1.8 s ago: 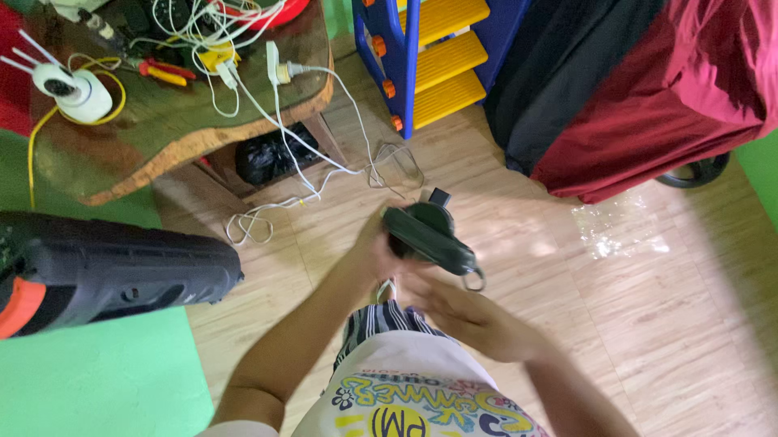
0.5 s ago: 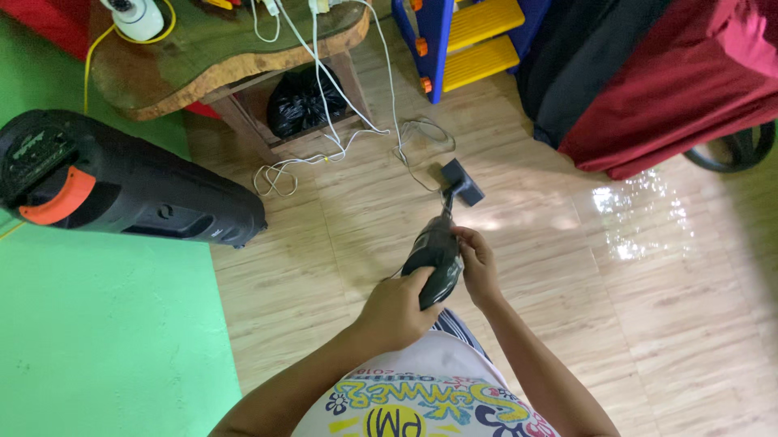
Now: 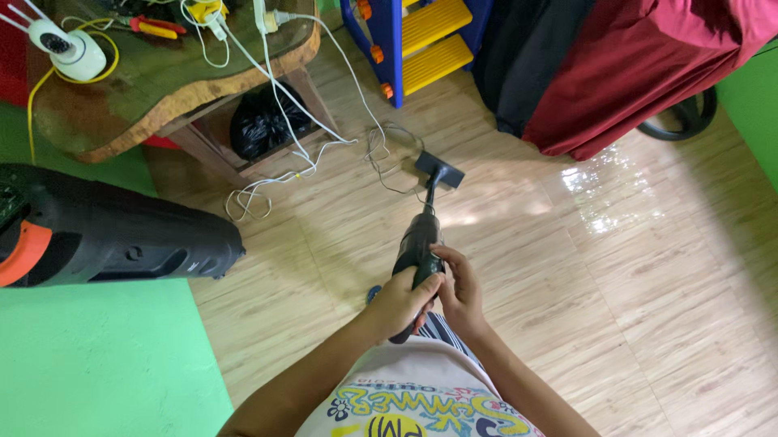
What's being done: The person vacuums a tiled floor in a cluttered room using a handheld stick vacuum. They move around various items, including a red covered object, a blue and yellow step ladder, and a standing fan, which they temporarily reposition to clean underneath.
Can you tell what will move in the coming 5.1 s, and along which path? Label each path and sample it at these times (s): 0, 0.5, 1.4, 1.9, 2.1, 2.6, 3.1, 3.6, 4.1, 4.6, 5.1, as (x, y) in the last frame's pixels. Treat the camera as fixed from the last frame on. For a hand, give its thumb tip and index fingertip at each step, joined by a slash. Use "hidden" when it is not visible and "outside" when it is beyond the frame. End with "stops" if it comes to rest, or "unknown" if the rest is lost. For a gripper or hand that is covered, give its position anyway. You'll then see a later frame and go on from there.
black stick vacuum cleaner: (421, 243) (429, 228) (435, 149) (440, 126) (446, 119) (483, 85) (500, 47) (515, 2) outside outside (538, 30)
left hand: (437, 277)/(434, 292) (451, 260)/(437, 275) (453, 152)/(432, 166) (451, 118)/(436, 135) (457, 105)/(447, 123) (498, 85)/(490, 102) (533, 29)/(528, 49) outside/(542, 2) outside outside (588, 8)/(582, 27)
right hand: (439, 274)/(437, 254) (460, 249)/(460, 234) (461, 168)/(456, 161) (467, 139)/(461, 140) (468, 130)/(448, 134) (495, 99)/(471, 103) (505, 65)/(485, 70) (520, 25)/(500, 32) outside/(509, 4) (561, 13)/(541, 23) (535, 48)/(518, 59)

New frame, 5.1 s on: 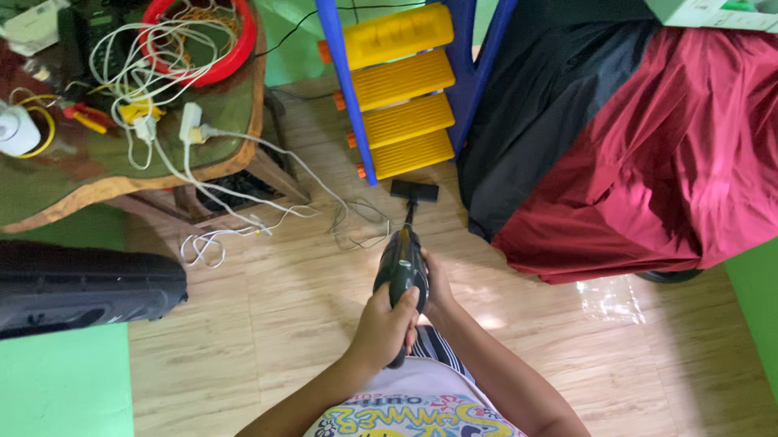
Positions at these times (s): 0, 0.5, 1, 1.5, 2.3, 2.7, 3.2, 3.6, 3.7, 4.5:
black stick vacuum cleaner: (404, 257) (392, 332) (387, 343) (378, 318) (352, 345) (320, 367) (331, 377) (371, 369) (382, 368) (489, 367)
left hand: (416, 292)/(412, 304) (394, 401)/(391, 404) (392, 409)/(389, 421) (384, 364)/(383, 379) (354, 424)/(349, 427) outside outside outside outside (469, 418)/(458, 412)
right hand: (425, 249)/(405, 255) (419, 321)/(401, 317) (413, 327)/(394, 328) (400, 296)/(378, 304) (389, 334)/(370, 333) (364, 362)/(343, 354) (365, 377)/(360, 369) (399, 374)/(391, 365) (411, 371)/(399, 362) (487, 390)/(469, 359)

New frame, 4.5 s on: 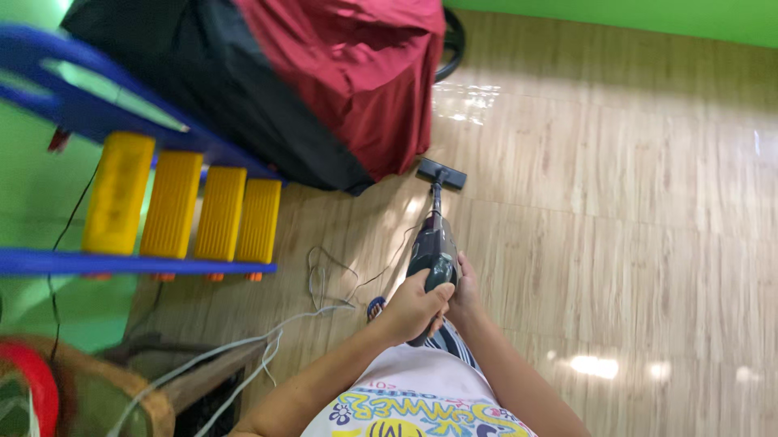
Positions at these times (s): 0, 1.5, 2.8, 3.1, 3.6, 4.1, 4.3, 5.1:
black stick vacuum cleaner: (434, 245) outside outside outside outside outside outside outside
left hand: (452, 286)/(447, 293) outside outside outside outside outside outside outside
right hand: (461, 251)/(432, 256) outside outside outside outside outside outside outside

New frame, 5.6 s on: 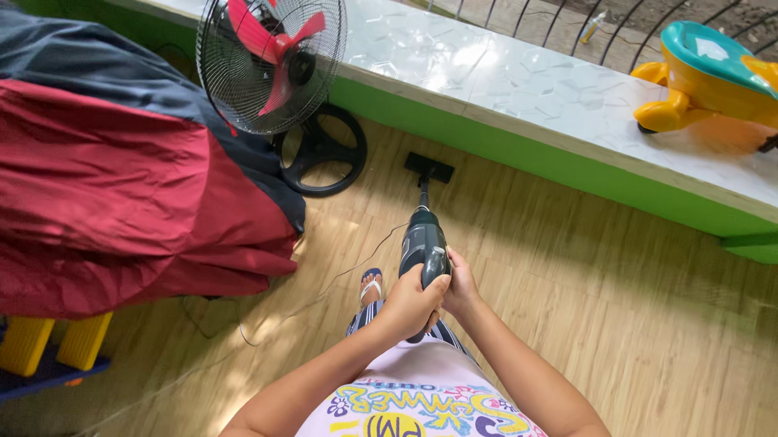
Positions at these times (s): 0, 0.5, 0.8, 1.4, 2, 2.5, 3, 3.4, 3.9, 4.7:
black stick vacuum cleaner: (424, 240) (409, 262) (398, 290) (292, 346) (261, 358) (313, 361) (369, 366) (375, 372) (373, 283) (320, 79)
left hand: (447, 278)/(442, 284) (432, 299)/(430, 306) (422, 341)/(417, 346) (282, 401)/(282, 407) (251, 419)/(257, 420) (321, 414)/(329, 409) (402, 415)/(403, 407) (412, 423)/(413, 421) (388, 282)/(400, 288) (325, 17)/(332, 32)
right hand: (445, 247)/(427, 251) (431, 259)/(411, 266) (425, 290)/(405, 297) (329, 334)/(307, 338) (306, 336)/(296, 348) (346, 333)/(334, 348) (393, 335)/(382, 351) (401, 339)/(389, 356) (389, 249)/(392, 268) (318, 75)/(310, 90)

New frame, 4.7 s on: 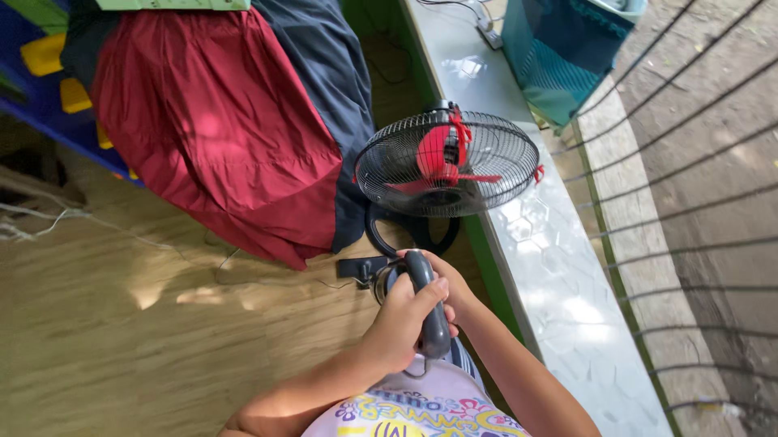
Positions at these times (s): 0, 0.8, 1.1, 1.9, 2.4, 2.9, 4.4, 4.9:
black stick vacuum cleaner: (404, 282) (425, 394) outside (392, 407) (349, 379) (301, 363) (408, 135) (292, 194)
black standing fan with red blades: (445, 168) (445, 168) (445, 168) (445, 168) (445, 168) (445, 168) (440, 187) (422, 241)
left hand: (440, 280)/(439, 283) (465, 430)/(459, 416) outside outside (380, 412)/(378, 405) (330, 385)/(332, 377) (418, 127)/(418, 131) (294, 189)/(300, 190)
right hand: (417, 259)/(402, 257) (424, 350)/(420, 369) (429, 428)/outside (400, 363)/(391, 377) (360, 330)/(348, 342) (332, 334)/(315, 340) (436, 142)/(433, 152) (424, 202)/(420, 202)

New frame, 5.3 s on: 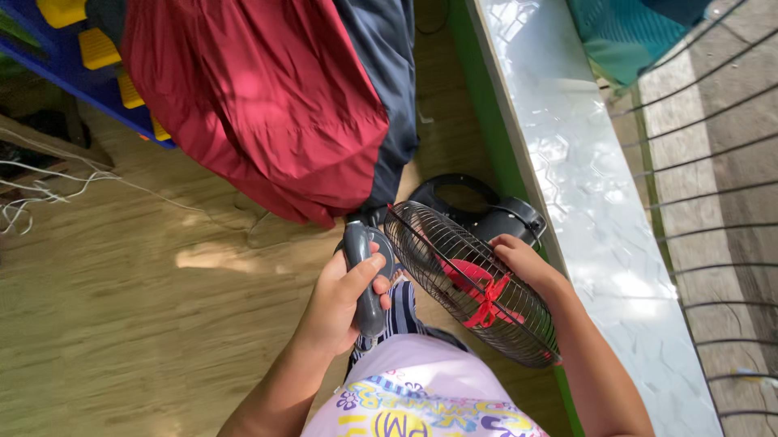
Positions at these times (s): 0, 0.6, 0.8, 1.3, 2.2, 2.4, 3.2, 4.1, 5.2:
black stick vacuum cleaner: (365, 257) (443, 383) (466, 425) outside (442, 333) (434, 281) (540, 93) outside outside
black standing fan with red blades: (474, 277) (503, 410) (514, 436) outside outside outside hidden hidden hidden
left hand: (376, 259)/(376, 249) (472, 426)/(467, 409) outside outside (453, 384)/(451, 373) (451, 325)/(449, 319) (578, 115)/(569, 115) outside outside
right hand: (500, 251)/(491, 248) (549, 405)/(538, 396) outside/(549, 428) outside (453, 339)/(449, 324) (451, 286)/(442, 277) (557, 98)/(547, 123) outside outside

